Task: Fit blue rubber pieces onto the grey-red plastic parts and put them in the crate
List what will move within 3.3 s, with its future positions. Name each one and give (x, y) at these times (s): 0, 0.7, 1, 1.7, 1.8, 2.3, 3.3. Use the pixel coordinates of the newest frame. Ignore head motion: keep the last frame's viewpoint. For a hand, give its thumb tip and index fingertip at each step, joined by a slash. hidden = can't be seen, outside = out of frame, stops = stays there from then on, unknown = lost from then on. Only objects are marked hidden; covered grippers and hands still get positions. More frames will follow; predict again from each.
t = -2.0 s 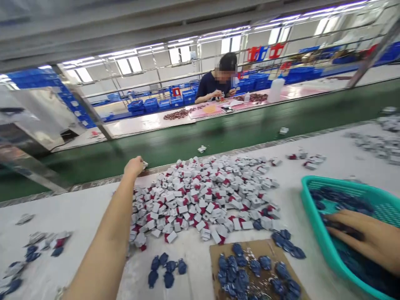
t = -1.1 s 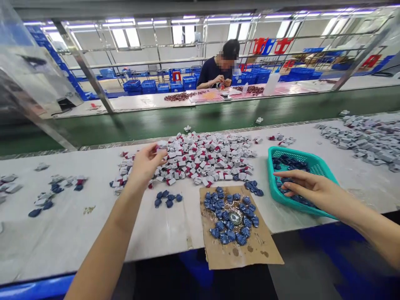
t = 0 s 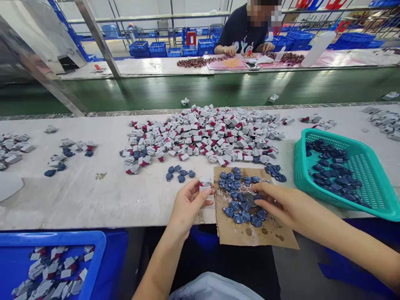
grey-red plastic part: (205, 185) (208, 193) (215, 200) (224, 212) (225, 217) (219, 198) (195, 192)
blue rubber piece: hidden (252, 199) (251, 195) (237, 214) (239, 219) (232, 198) hidden
left hand: (215, 186)/(211, 184) (218, 198)/(209, 192) (228, 208)/(216, 197) (246, 234)/(225, 208) (246, 238)/(226, 212) (235, 205)/(218, 199) (205, 195)/(195, 192)
right hand: (258, 198)/(251, 196) (246, 203)/(258, 205) (248, 199)/(256, 200) (232, 220)/(249, 225) (233, 225)/(252, 230) (232, 183)/(233, 195) (253, 201)/(255, 204)

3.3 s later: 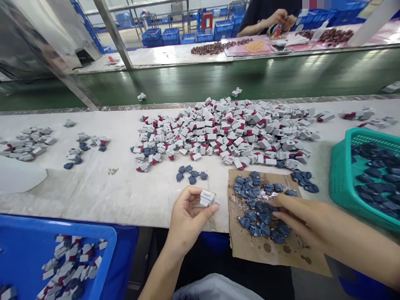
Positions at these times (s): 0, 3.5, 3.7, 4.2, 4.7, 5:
grey-red plastic part: hidden (185, 114) (187, 105) (209, 171) (187, 175) (191, 176)
left hand: (219, 204)/(208, 198) (61, 213)/(72, 202) (148, 135)/(160, 134) (218, 167)/(204, 165) (191, 178)/(182, 170) (195, 178)/(188, 171)
right hand: (276, 214)/(277, 216) (177, 118)/(180, 116) (183, 116)/(184, 106) (322, 182)/(313, 162) (368, 182)/(350, 179) (375, 176)/(372, 178)

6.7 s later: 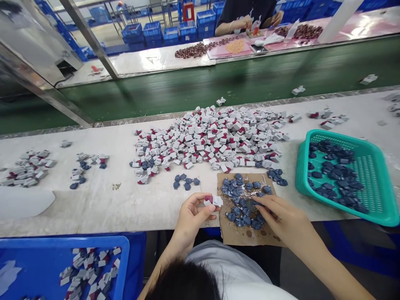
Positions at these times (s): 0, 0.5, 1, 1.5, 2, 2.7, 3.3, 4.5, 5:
grey-red plastic part: (214, 202) (213, 202) (216, 203) (214, 201) (215, 204) (219, 208) (223, 215) hidden hidden
blue rubber piece: hidden hidden (258, 199) (233, 205) (229, 208) (231, 213) (231, 229) hidden hidden
white squeeze bottle with blue nozzle: (23, 203) (23, 203) (23, 203) (23, 203) (23, 203) (23, 203) (23, 203) (23, 203) outside
grey-red plastic part: (298, 90) (298, 90) (298, 90) (298, 90) (298, 90) (298, 90) (298, 90) hidden (210, 103)
left hand: (216, 203)/(211, 197) (217, 205)/(211, 199) (218, 208)/(213, 201) (220, 207)/(213, 197) (224, 211)/(213, 204) (227, 216)/(218, 203) (212, 203)/(230, 210) (11, 259)/outside (35, 189)/outside
right hand: (261, 205)/(253, 201) (256, 206)/(255, 211) (258, 205)/(262, 213) (234, 210)/(233, 204) (232, 213)/(231, 212) (226, 217)/(235, 218) (221, 172)/(201, 194) (177, 97)/(180, 97) (202, 101)/(205, 99)

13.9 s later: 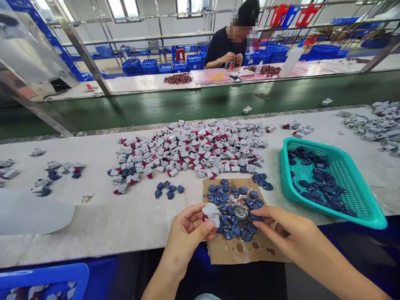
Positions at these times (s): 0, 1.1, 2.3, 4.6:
grey-red plastic part: (211, 214) (205, 227) (209, 234) hidden
blue rubber piece: (255, 217) (221, 224) (217, 232) hidden
grey-red plastic part: (247, 109) (247, 109) (247, 109) (172, 113)
left hand: (219, 218)/(211, 207) (213, 234)/(203, 224) (203, 222)/(217, 233) (179, 112)/(175, 110)
right hand: (257, 219)/(252, 216) (225, 226)/(229, 222) (221, 214)/(215, 216) unknown

